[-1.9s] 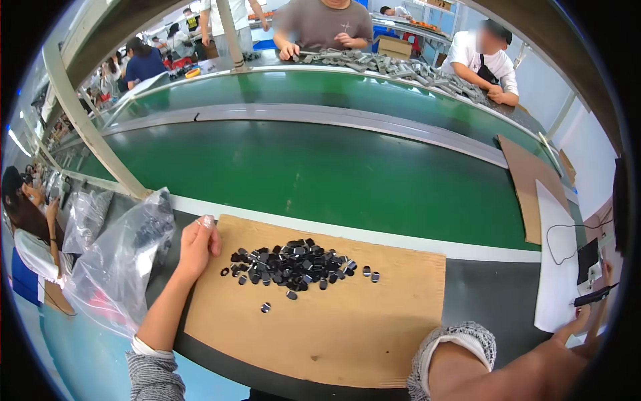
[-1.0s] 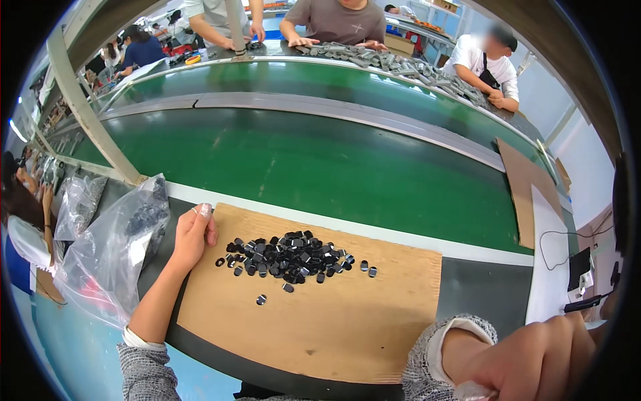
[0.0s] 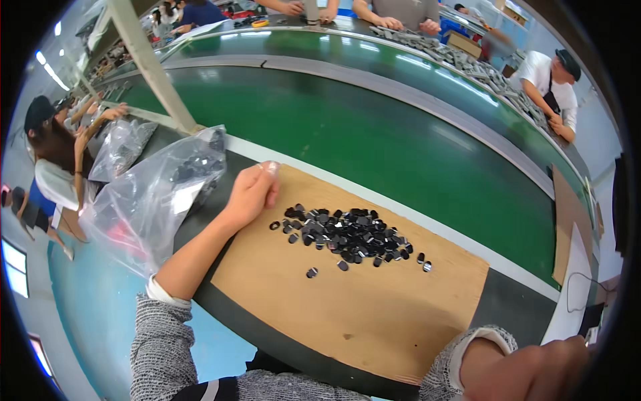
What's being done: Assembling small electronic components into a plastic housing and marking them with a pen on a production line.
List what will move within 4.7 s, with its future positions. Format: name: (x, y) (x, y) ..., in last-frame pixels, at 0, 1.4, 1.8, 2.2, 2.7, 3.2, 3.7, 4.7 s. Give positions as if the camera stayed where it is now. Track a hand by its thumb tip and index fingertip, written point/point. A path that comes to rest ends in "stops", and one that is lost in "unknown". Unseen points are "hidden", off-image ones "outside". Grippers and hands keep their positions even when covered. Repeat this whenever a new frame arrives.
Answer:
thin metal tool with tape-wrapped end: hidden hidden hidden hidden hidden (553, 320) (544, 284) (548, 282)
left hand: (273, 164)/(272, 194) (252, 159)/(252, 183) (254, 156)/(253, 179) (252, 161)/(252, 182) (251, 153)/(250, 179) (263, 166)/(263, 193) (267, 168)/(266, 194) (265, 161)/(263, 187)

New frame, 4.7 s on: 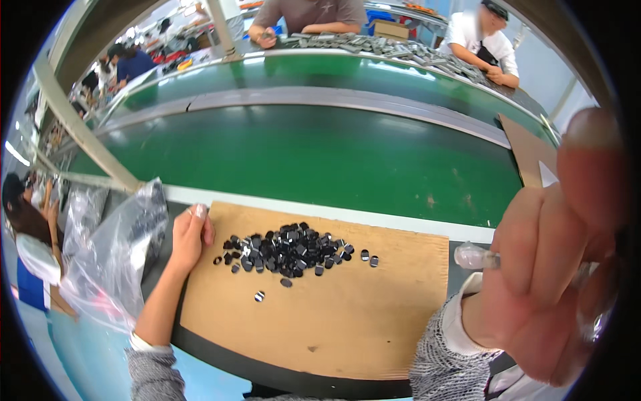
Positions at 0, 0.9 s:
thin metal tool with tape-wrapped end: (483, 259) (524, 256)
right hand: (581, 290)/(566, 95) (606, 266)/(584, 79)

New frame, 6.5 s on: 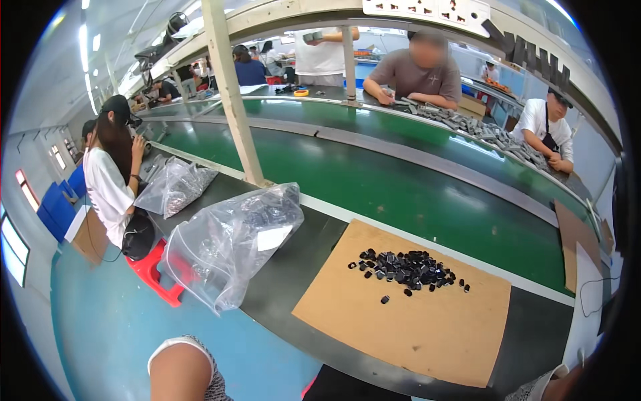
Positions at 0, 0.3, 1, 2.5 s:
large clear plastic bag with black parts: (235, 244) (235, 244) (248, 178) (212, 206)

